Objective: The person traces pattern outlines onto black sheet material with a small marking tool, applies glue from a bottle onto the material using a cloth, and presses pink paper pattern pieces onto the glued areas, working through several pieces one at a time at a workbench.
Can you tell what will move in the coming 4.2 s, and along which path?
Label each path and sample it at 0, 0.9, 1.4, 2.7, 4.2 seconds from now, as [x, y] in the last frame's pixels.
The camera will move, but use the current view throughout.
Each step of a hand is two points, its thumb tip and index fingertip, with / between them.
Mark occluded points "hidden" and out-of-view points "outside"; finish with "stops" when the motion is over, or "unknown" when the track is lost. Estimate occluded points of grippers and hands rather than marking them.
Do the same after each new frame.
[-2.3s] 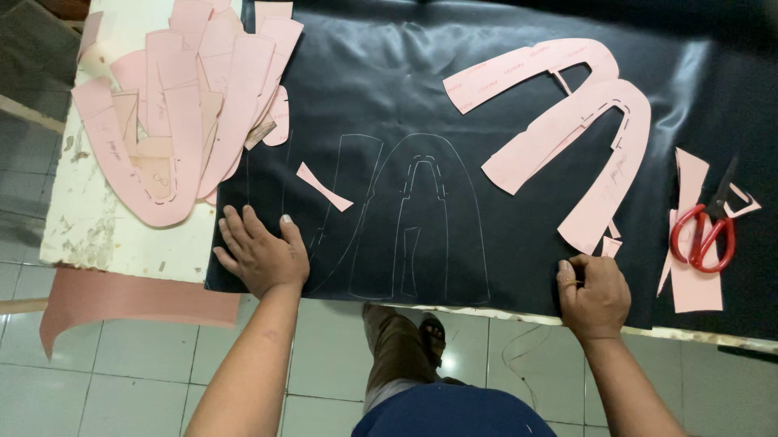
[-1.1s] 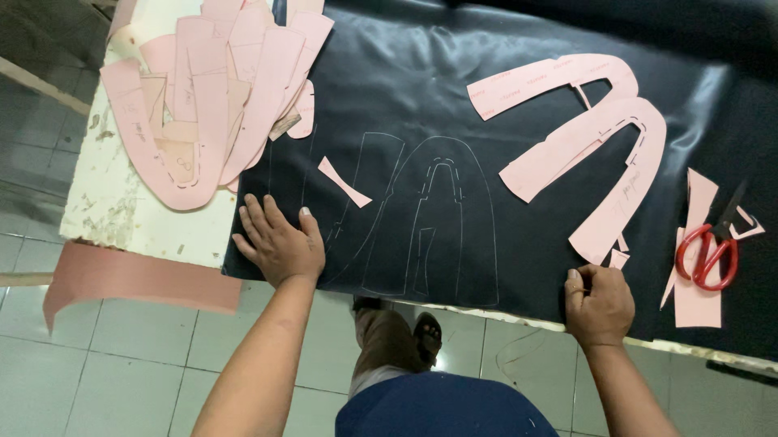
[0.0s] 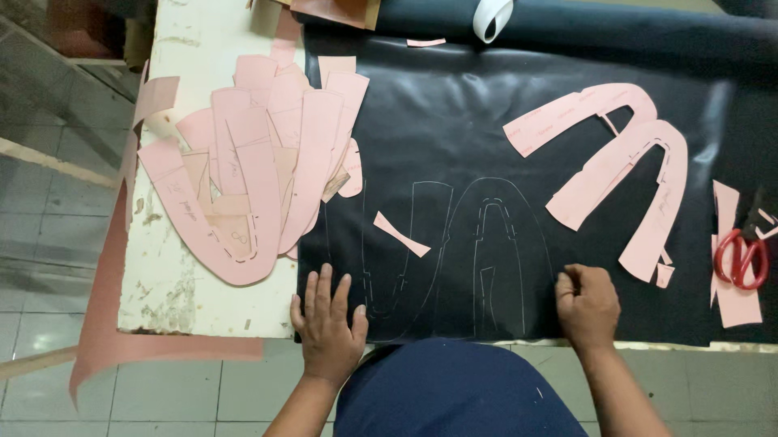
small pink hourglass-shaped pattern piece: [401, 235] [403, 245] [493, 229] [514, 228] [512, 229]
thin yellow marking pen refill: [568, 293] [425, 253] [525, 255] [536, 250] [534, 251]
left hand: [360, 311]/[344, 277] [368, 301]/[357, 272] stops
right hand: [563, 274]/[569, 270] [422, 254]/[428, 241] [505, 242]/[508, 230] [528, 238]/[533, 233] [529, 238]/[533, 233]

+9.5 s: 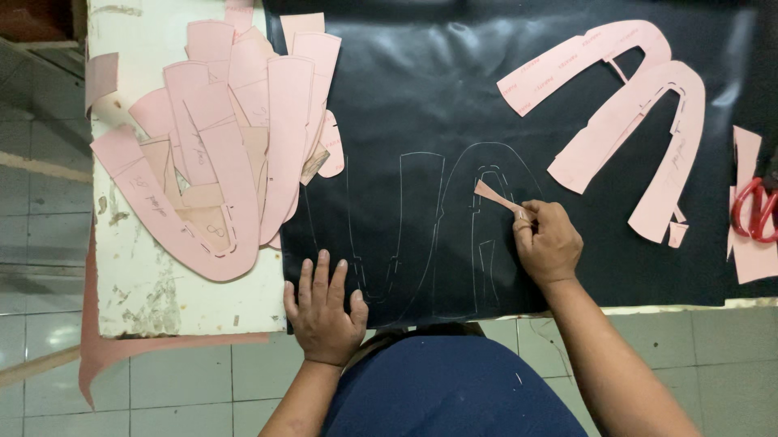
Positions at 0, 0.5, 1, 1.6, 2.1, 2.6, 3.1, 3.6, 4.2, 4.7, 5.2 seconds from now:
small pink hourglass-shaped pattern piece: [504, 202] [505, 201] [506, 201] [518, 201] [560, 239] [553, 243] [548, 240] [562, 238] hidden hidden hidden
thin yellow marking pen refill: [524, 226] [525, 226] [526, 226] [555, 247] [563, 303] [571, 363] [575, 388] [608, 380] [576, 329] hidden hidden
left hand: [357, 293]/[343, 264] [356, 292]/[343, 263] [357, 293]/[344, 264] [357, 292]/[342, 261] [358, 287]/[340, 254] [389, 317]/[366, 283] [382, 328]/[363, 288] [383, 323]/[364, 283] [383, 364]/[357, 336] outside/[248, 434] outside
right hand: [521, 211]/[526, 209] [522, 210]/[528, 208] [521, 210]/[528, 208] [527, 209]/[530, 205] [569, 241]/[581, 222] [516, 230]/[515, 214] [508, 217]/[514, 205] [540, 191]/[539, 191] [515, 195]/[534, 172] [334, 274]/[325, 234] outside

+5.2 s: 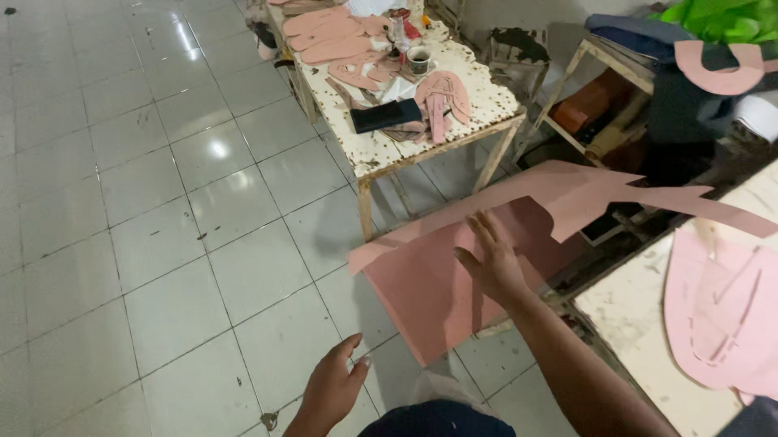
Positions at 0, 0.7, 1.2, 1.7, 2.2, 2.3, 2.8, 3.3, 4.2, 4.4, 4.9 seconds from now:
small bottle with red label and white cap: [400, 33] [412, 66] [340, 130] [308, 131] [342, 152] [345, 175] [367, 297] [516, 389] outside outside outside
white cloth: [396, 90] [396, 90] [396, 90] [407, 86] [350, 123] [344, 150] [374, 293] outside outside outside outside
left hand: [366, 361]/[356, 337] [293, 187]/[283, 187] [322, 113]/[317, 88] [311, 101]/[315, 95] [330, 118]/[363, 111] [334, 144]/[358, 145] [349, 296]/[359, 293] [536, 412]/[553, 406] outside outside outside
right hand: [456, 250]/[470, 215] [387, 29]/[393, 15] [331, 89]/[331, 88] [385, 81]/[399, 77] [353, 121]/[357, 116] [349, 143]/[354, 139] [341, 306]/[341, 319] outside outside outside outside

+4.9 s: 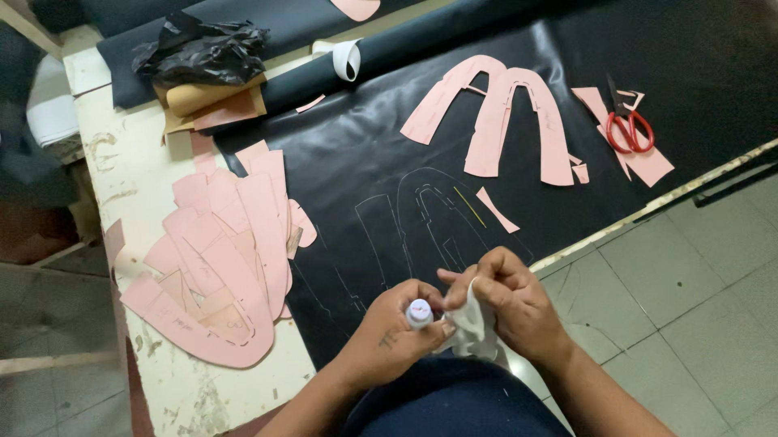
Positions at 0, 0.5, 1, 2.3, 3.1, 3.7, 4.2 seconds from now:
small bottle with red label and white cap: [419, 314] [419, 298] [445, 279] [384, 286] [331, 283] stops
white cloth: [469, 325] [479, 316] [497, 302] [418, 330] [513, 255] [531, 266] [505, 248]
left hand: [447, 330]/[438, 313] [435, 315]/[415, 287] [446, 295]/[438, 261] [374, 301]/[383, 267] [352, 285]/[324, 264] stops
right hand: [477, 284]/[479, 284] [466, 292]/[458, 277] [471, 275]/[459, 271] [411, 283]/[402, 284] [458, 244]/[458, 241] [476, 272]/[476, 267] [454, 243]/[454, 239]

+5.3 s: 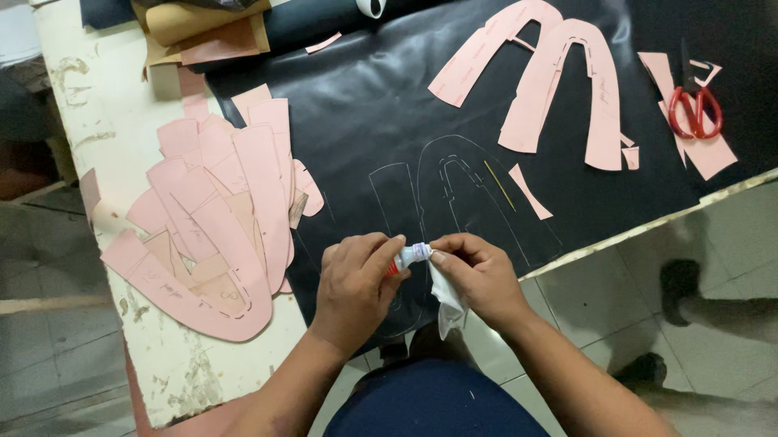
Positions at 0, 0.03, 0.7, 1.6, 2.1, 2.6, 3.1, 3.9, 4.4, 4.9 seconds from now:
small bottle with red label and white cap: [405, 257] [404, 258] [417, 261] [355, 279] [348, 279] [347, 276] [345, 276] [423, 282] [466, 289] [482, 288]
white cloth: [447, 301] [447, 302] [442, 317] [546, 235] [547, 232] [561, 251] [550, 234] [517, 302] [507, 314] [500, 327]
left hand: [405, 274]/[402, 239] [404, 274]/[402, 240] [401, 272]/[415, 247] [372, 276]/[348, 254] [365, 270]/[337, 261] [365, 268]/[338, 260] [363, 267]/[337, 261] [429, 294]/[411, 269] [459, 304]/[457, 272] [467, 298]/[470, 270]
right hand: [437, 254]/[429, 249] [437, 255]/[428, 250] [439, 263]/[429, 257] [474, 221]/[472, 214] [478, 250]/[471, 244] [491, 276]/[486, 270] [474, 245]/[472, 240] [507, 273]/[490, 268] [493, 284]/[478, 274] [485, 284]/[470, 280]

